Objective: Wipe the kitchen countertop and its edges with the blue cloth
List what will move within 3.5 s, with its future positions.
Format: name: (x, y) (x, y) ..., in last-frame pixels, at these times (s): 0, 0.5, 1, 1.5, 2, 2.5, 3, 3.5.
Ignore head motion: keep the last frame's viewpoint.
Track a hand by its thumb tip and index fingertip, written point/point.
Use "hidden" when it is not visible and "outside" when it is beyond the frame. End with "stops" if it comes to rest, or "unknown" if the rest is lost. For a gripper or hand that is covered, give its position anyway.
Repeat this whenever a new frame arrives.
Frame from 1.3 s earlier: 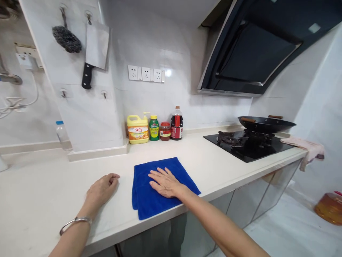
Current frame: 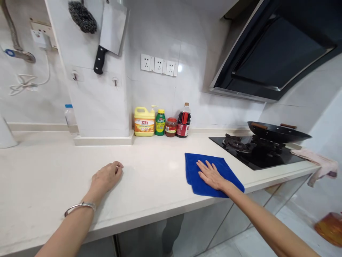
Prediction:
blue cloth: (211, 174) (159, 180) (152, 187) (191, 179) (197, 183) (165, 181) (157, 167) (161, 162)
right hand: (198, 173)/(197, 164) (143, 179)/(148, 166) (137, 186)/(138, 172) (179, 177)/(176, 168) (183, 182)/(181, 170) (151, 180)/(152, 167) (143, 166)/(144, 158) (149, 158)/(152, 152)

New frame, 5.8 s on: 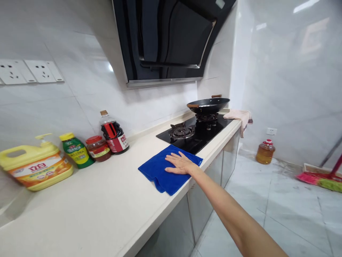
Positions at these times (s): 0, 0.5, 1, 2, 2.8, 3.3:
blue cloth: (169, 168) (169, 173) (146, 199) (105, 235) (105, 213) (106, 202)
right hand: (165, 170)/(165, 159) (160, 177)/(164, 163) (128, 210)/(138, 184) (78, 248)/(100, 212) unknown

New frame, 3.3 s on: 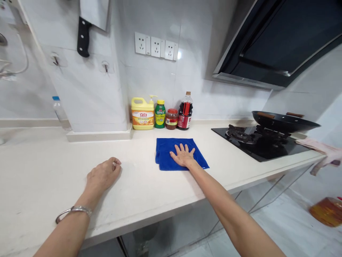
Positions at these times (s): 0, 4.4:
blue cloth: (179, 153) (252, 214)
left hand: (117, 165)/(118, 164) (233, 189)/(234, 171)
right hand: (170, 151)/(176, 145) (271, 208)/(259, 208)

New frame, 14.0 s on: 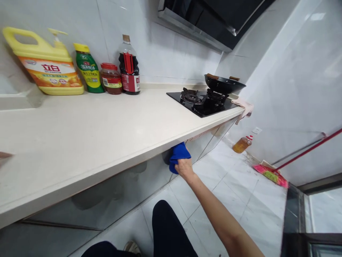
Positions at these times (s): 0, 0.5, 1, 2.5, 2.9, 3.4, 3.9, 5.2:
blue cloth: (179, 156) (185, 151) (151, 172) (97, 212) (58, 234) (80, 217) (137, 184) hidden
right hand: (177, 162)/(172, 154) (180, 155)/(179, 151) (142, 189)/(139, 180) (86, 226)/(78, 226) (47, 248)/(31, 251) (74, 224)/(61, 221) (133, 187)/(132, 182) (126, 165)/(113, 154)

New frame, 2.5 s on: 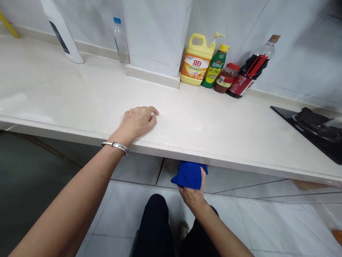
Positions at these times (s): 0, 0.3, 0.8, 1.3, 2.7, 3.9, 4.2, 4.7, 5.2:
blue cloth: (190, 176) (171, 171) (187, 172) (218, 176) hidden (152, 174) (156, 174) hidden hidden
right hand: (181, 179)/(178, 175) (165, 175)/(160, 170) (183, 174)/(179, 166) (214, 176)/(214, 172) (255, 164)/(254, 149) (245, 157)/(238, 145) stops

